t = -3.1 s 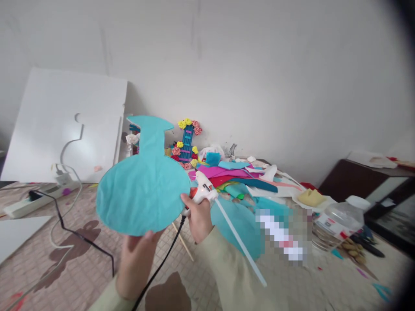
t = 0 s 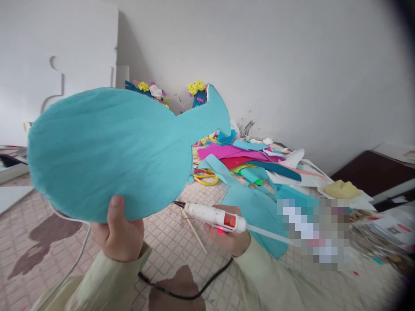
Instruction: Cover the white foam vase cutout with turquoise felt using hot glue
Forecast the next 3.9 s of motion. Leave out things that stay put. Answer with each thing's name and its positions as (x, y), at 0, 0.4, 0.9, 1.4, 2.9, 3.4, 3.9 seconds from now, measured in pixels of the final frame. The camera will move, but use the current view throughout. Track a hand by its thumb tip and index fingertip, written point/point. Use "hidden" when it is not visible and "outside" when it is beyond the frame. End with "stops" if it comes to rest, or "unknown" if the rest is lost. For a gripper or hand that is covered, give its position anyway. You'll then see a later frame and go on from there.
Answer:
turquoise felt-covered vase cutout: (122, 151) (122, 152) (122, 152) (122, 151) (123, 150) (124, 150) (89, 134)
white hot glue gun: (214, 217) (215, 215) (216, 212) (218, 208) (220, 205) (221, 203) (211, 188)
right hand: (207, 225)/(224, 232) (208, 224)/(224, 230) (210, 221)/(225, 228) (211, 216)/(226, 226) (214, 211)/(222, 227) (213, 213)/(212, 224) (201, 194)/(199, 200)

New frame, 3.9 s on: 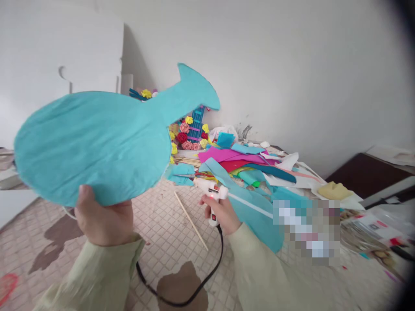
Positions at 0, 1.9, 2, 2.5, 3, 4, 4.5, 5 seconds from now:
turquoise felt-covered vase cutout: (107, 143) (156, 219) (179, 221) (186, 228) (181, 228) stops
white hot glue gun: (211, 189) hidden (133, 189) stops
thin wooden stick: (191, 221) (250, 220) (254, 256) (238, 287) (218, 282) (205, 267) stops
left hand: (92, 185)/(83, 166) (144, 279)/(141, 247) (166, 272)/(156, 241) (170, 266)/(166, 241) outside/(113, 288) (187, 288)/(188, 267) stops
right hand: (203, 195)/(201, 200) (258, 226)/(252, 224) (265, 249)/(259, 247) (238, 275)/(239, 273) (217, 274)/(214, 276) (207, 255)/(206, 254) (208, 260)/(209, 260) (208, 257)/(209, 256)

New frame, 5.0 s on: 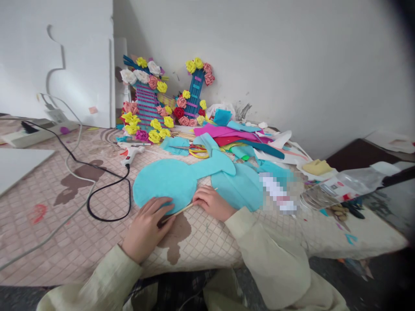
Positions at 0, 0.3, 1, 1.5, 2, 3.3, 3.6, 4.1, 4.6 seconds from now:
thin wooden stick: (187, 207) (187, 207) (186, 205) (190, 207) (189, 205) (188, 202) (187, 202) (192, 207) (188, 239)
left hand: (173, 218)/(175, 209) (174, 217)/(176, 209) (172, 214)/(175, 209) (171, 216)/(176, 208) (173, 217)/(175, 208) (172, 214)/(174, 209) (171, 212)/(175, 208) (169, 212)/(175, 207) (167, 212)/(176, 205)
right hand: (193, 204)/(194, 204) (193, 203)/(193, 204) (192, 199)/(193, 200) (195, 205)/(195, 206) (195, 200)/(194, 203) (192, 197)/(192, 198) (191, 199)/(191, 198) (194, 206)/(192, 207) (201, 230)/(196, 233)

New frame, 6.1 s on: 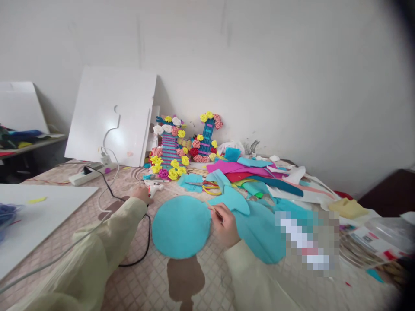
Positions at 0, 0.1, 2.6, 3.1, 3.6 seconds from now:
white hot glue gun: (153, 187) (153, 188) (123, 184) stops
thin wooden stick: (217, 213) (219, 212) (199, 190) (185, 190) (185, 190)
right hand: (213, 211)/(207, 209) (215, 210)/(209, 208) (217, 201)/(210, 198) (225, 207)/(219, 206) (231, 227)/(229, 221)

